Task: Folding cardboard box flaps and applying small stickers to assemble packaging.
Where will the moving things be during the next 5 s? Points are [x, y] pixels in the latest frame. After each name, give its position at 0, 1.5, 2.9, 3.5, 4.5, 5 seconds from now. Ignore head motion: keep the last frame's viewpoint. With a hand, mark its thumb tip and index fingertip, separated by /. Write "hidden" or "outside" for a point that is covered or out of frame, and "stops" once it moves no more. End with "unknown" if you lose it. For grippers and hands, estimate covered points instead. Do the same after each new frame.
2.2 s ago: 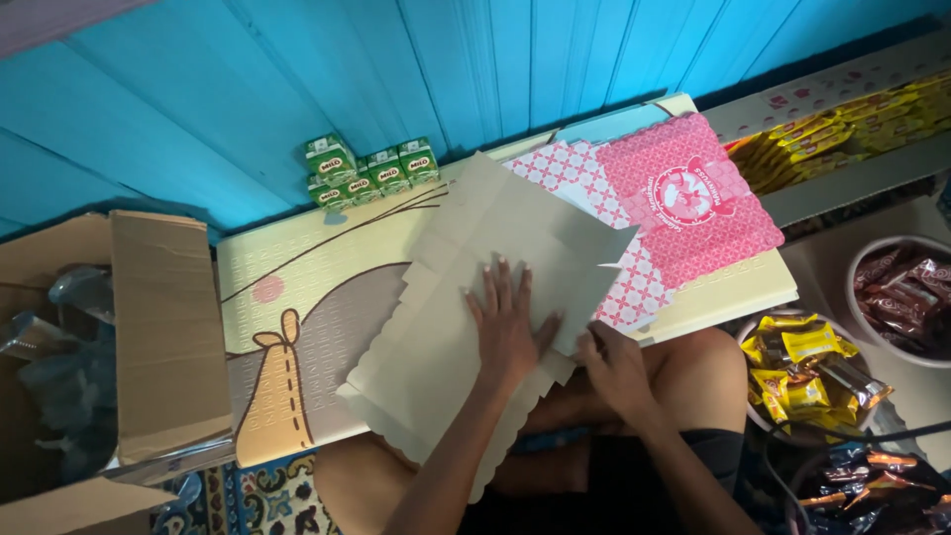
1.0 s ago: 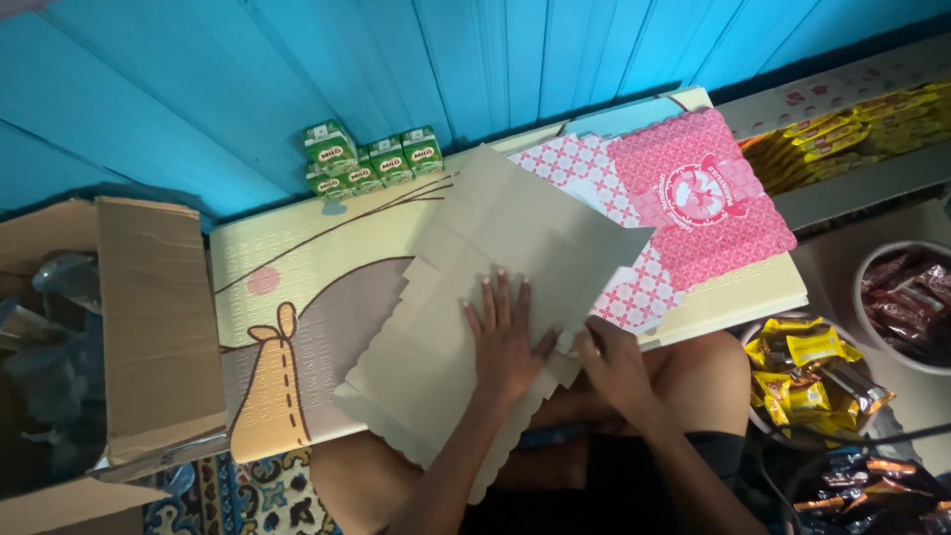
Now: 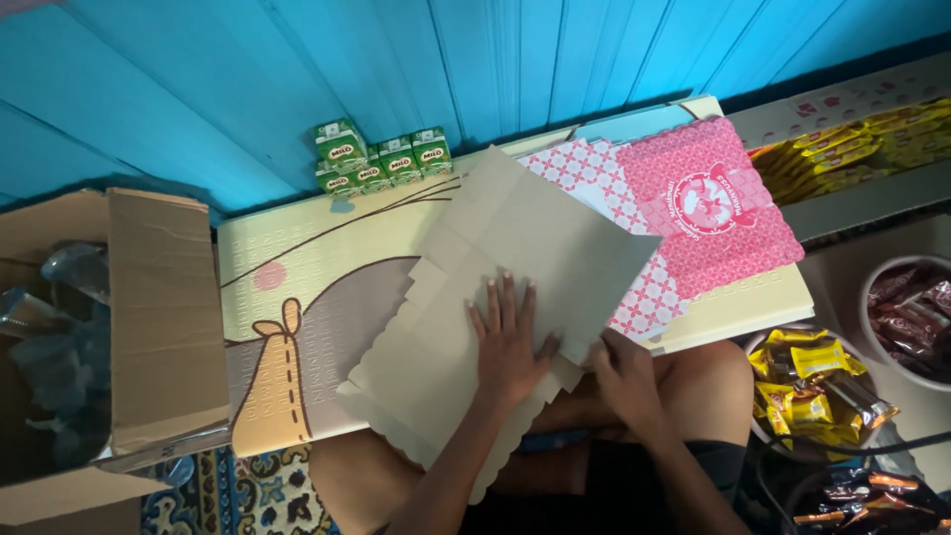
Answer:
flat cardboard box blank, grey with pink patterned reverse: [487, 314] [483, 347] [515, 340] [522, 320] [534, 324] [560, 306]
left hand: [558, 336]/[533, 286] [551, 348]/[519, 302] [539, 410]/[500, 357] [496, 387]/[478, 346] [469, 273]/[476, 259] [503, 264]/[505, 248]
right hand: [598, 347]/[592, 354] [578, 348]/[584, 329] [531, 243]/[509, 229] [472, 298]/[470, 248] [475, 333]/[479, 276] [505, 315]/[508, 262]

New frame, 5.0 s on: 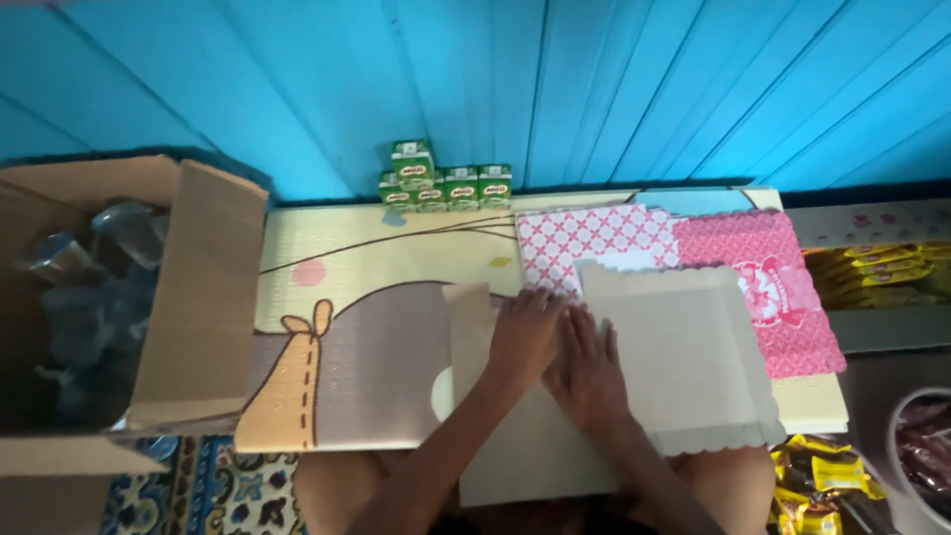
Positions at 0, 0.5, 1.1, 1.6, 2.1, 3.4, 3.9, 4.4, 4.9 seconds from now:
left hand: [559, 318]/[564, 302] [538, 316]/[548, 290] [538, 323]/[545, 298] [524, 345]/[533, 310] [519, 327]/[532, 305] [507, 342]/[508, 302] [529, 367]/[517, 328] [532, 365]/[509, 324] [534, 365]/[509, 321]
right hand: [550, 368]/[561, 315] [550, 364]/[566, 308] [535, 362]/[553, 309] [530, 362]/[543, 313] [519, 367]/[525, 319] [507, 369]/[511, 322] [543, 322]/[528, 303] [530, 322]/[519, 305] [533, 313]/[524, 302]

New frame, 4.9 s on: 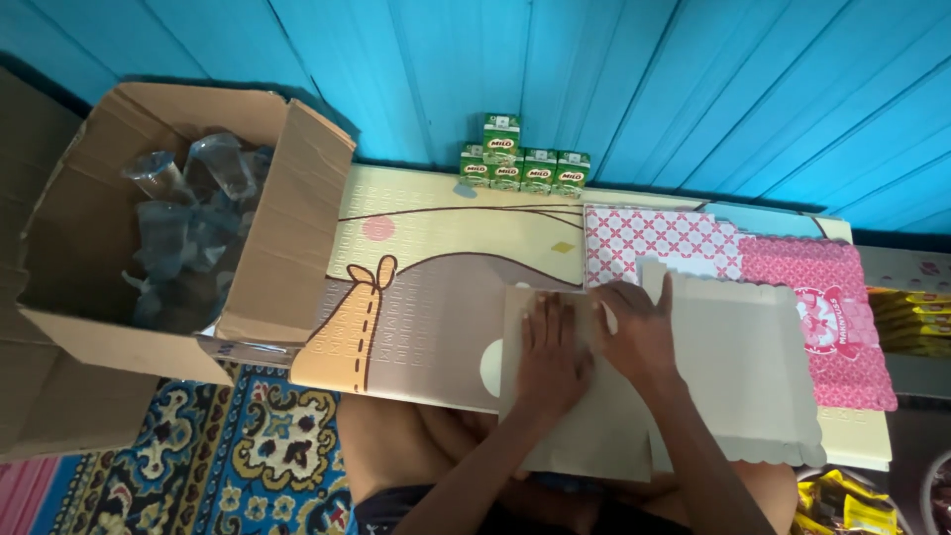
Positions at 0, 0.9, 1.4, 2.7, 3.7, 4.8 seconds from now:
left hand: [588, 355]/[569, 308] [592, 354]/[602, 314] [595, 360]/[615, 320] [633, 355]/[643, 318] [633, 369]/[630, 333] [639, 363]/[641, 326]
right hand: [599, 304]/[591, 291] [628, 312]/[608, 291] [647, 313]/[624, 293] [682, 311]/[651, 296] [573, 320]/[567, 299] [624, 322]/[619, 304]

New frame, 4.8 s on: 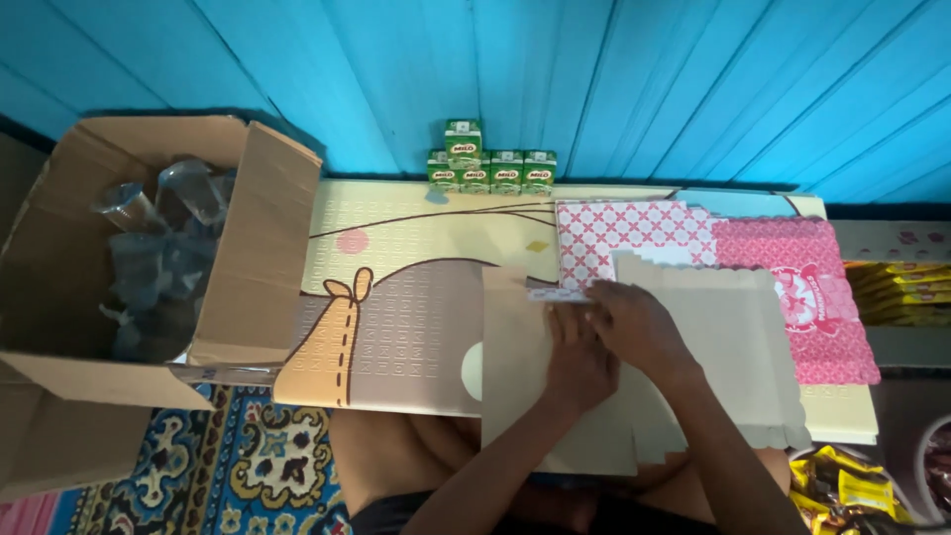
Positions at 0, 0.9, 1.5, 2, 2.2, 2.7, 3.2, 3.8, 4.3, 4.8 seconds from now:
flat cardboard box blank, grey with pink patterned reverse: [635, 360] [596, 350] [591, 358] [527, 355] [527, 355] [508, 323] [512, 315] [523, 317] stops
left hand: [612, 354]/[613, 317] [582, 455]/[592, 413] [545, 469]/[541, 431] [558, 496]/[547, 429] [522, 484]/[540, 427] [449, 428]/[454, 373] [534, 429]/[524, 374] [575, 378]/[566, 349] [592, 368]/[581, 345] [599, 357]/[588, 353]
right hand: [593, 315]/[588, 297] [658, 279]/[655, 269] [704, 359]/[693, 353] [631, 419]/[622, 401] [627, 427]/[617, 410] [586, 430]/[579, 432] [590, 421]/[582, 407] [610, 418]/[616, 388] [613, 411]/[628, 366] [614, 399]/[635, 361]

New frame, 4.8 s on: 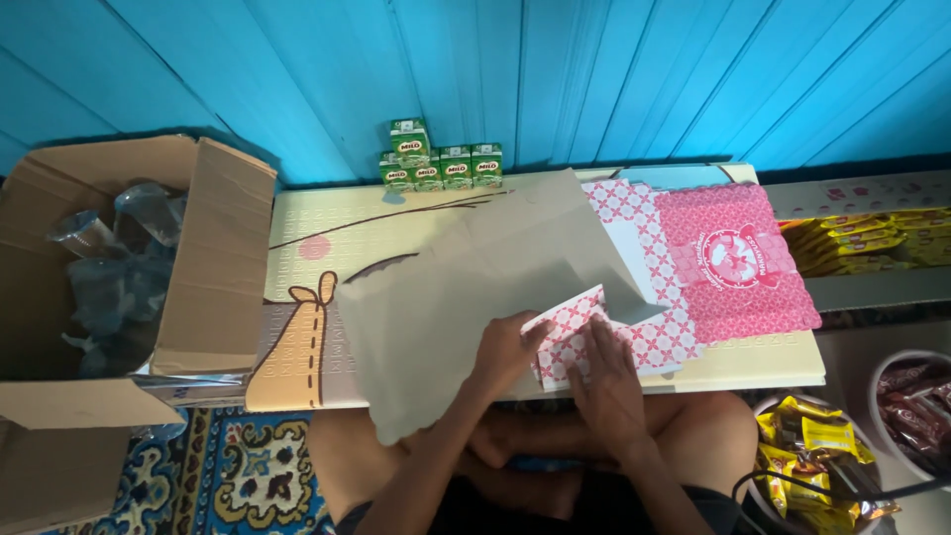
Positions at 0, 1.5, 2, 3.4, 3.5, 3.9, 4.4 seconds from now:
right hand: [571, 367]/[587, 328] [526, 390]/[548, 338] [509, 401]/[537, 345] [549, 370]/[575, 327] [550, 365]/[576, 325] [560, 359]/[588, 319] [567, 352]/[596, 317]

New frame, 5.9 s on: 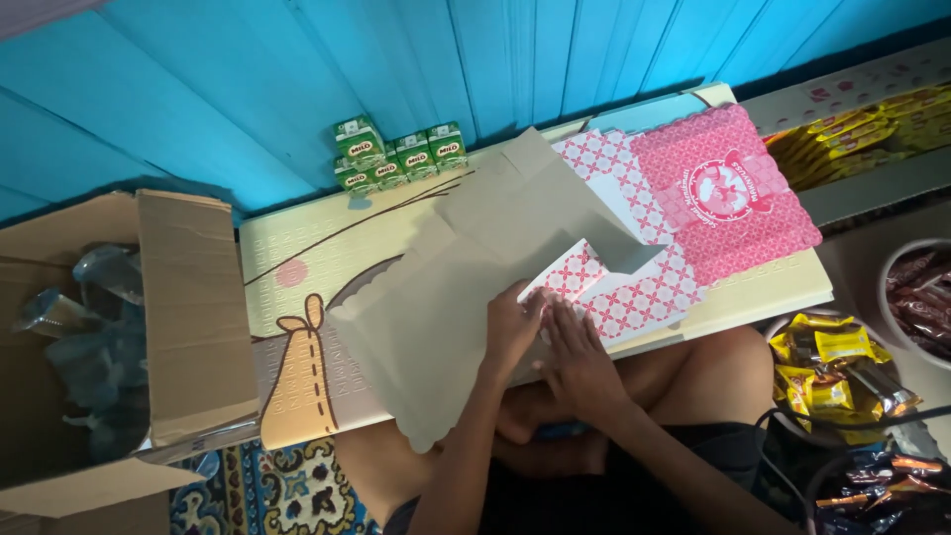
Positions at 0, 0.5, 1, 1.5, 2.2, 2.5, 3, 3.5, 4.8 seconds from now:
left hand: [544, 294]/[540, 292] [561, 317]/[561, 330] [591, 276]/[574, 232] [597, 286]/[572, 224] [600, 280]/[571, 221] [600, 278]/[570, 222] [572, 298]/[550, 242] [573, 298]/[548, 244] [548, 303]/[548, 248]
right hand: [529, 364]/[544, 312] [603, 323]/[590, 331] [610, 322]/[609, 336] [589, 287]/[592, 309] [593, 292]/[590, 312] [603, 319]/[605, 340] [604, 306]/[598, 324] [595, 332]/[594, 342] [551, 298]/[556, 314]

